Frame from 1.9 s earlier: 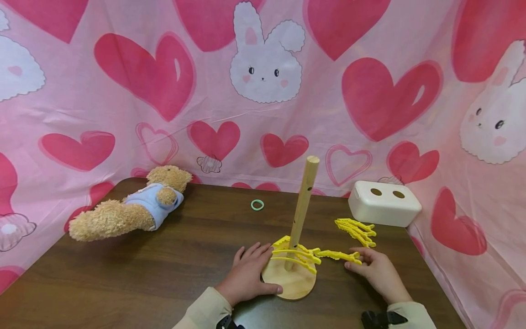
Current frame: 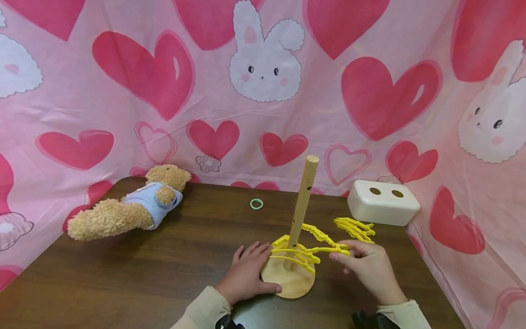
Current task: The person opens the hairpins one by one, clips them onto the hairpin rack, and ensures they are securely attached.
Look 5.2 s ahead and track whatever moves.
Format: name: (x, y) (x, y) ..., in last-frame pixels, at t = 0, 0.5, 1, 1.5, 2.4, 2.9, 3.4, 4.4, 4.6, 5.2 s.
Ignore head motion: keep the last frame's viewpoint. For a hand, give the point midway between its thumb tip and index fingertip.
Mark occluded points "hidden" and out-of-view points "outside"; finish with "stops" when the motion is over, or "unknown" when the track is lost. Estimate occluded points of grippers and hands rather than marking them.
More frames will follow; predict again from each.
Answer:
yellow hair clip: (325, 239) (316, 243) (309, 251) stops
wooden hairpin rack: (296, 233) (301, 237) (306, 240) (306, 240) (305, 239) (305, 239) (306, 238) hidden hidden (306, 237)
left hand: (278, 269) (282, 274) (286, 279) stops
right hand: (333, 254) (326, 255) (317, 259) (317, 257) (325, 263) (339, 249) (362, 236) (373, 247) stops

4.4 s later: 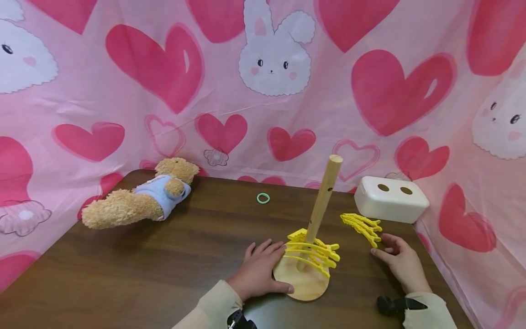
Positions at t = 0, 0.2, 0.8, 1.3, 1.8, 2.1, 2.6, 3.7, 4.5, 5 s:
yellow hair clip: (364, 231) (364, 231) (362, 236) (364, 237) (366, 237) (365, 237) (365, 233) (352, 225) (323, 230) (314, 235)
right hand: (379, 243) (380, 243) (379, 246) (383, 245) (382, 241) (381, 241) (380, 239) (369, 239) (335, 238) (329, 241)

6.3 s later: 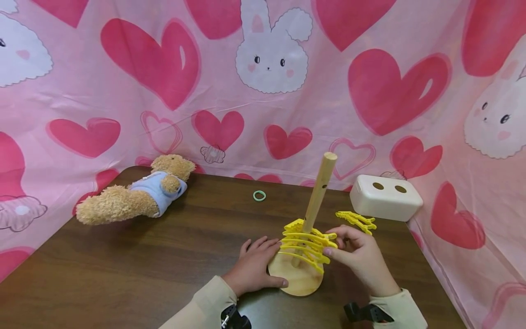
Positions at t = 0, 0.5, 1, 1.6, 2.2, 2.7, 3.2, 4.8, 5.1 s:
right hand: (326, 244) (338, 233) (355, 224) (359, 228) (366, 233) (368, 237) (366, 232) (358, 238) (362, 233)

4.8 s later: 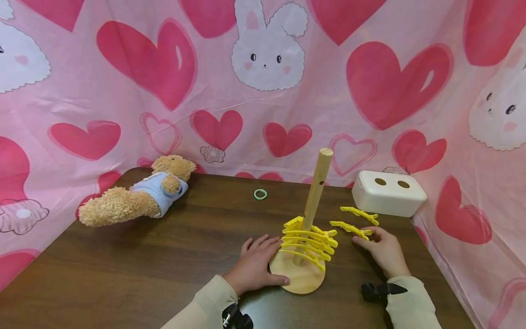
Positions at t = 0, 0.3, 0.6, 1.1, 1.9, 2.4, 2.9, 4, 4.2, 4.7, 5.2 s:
yellow hair clip: (350, 228) (353, 222) (356, 216) (349, 210) (325, 215) (316, 221) stops
right hand: (360, 235) (363, 230) (366, 224) (361, 220) (333, 231) (324, 234) (323, 235) (325, 229) (325, 229) (341, 223) (358, 213)

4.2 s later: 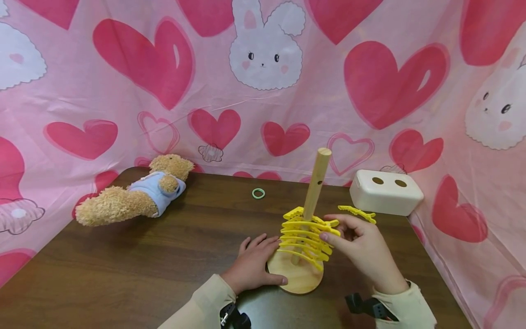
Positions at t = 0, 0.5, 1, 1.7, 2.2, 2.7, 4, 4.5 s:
yellow hair clip: (357, 211) (357, 211) (357, 211) (357, 211) (357, 211) (357, 211) (356, 217) (364, 220)
right hand: (323, 228) (339, 222) (356, 212) (369, 210) (372, 219) (377, 224) (373, 224) (381, 224)

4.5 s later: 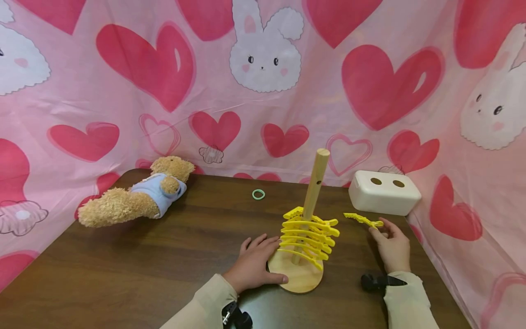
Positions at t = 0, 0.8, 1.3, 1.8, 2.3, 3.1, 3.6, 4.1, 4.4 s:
yellow hair clip: (362, 219) (364, 222) (357, 222) (358, 222) (358, 223) (348, 227) (351, 228) (366, 226) (366, 225)
right hand: (379, 224) (369, 231) (365, 230) (365, 233) (364, 227) (360, 233) (367, 239) (377, 228) (375, 229)

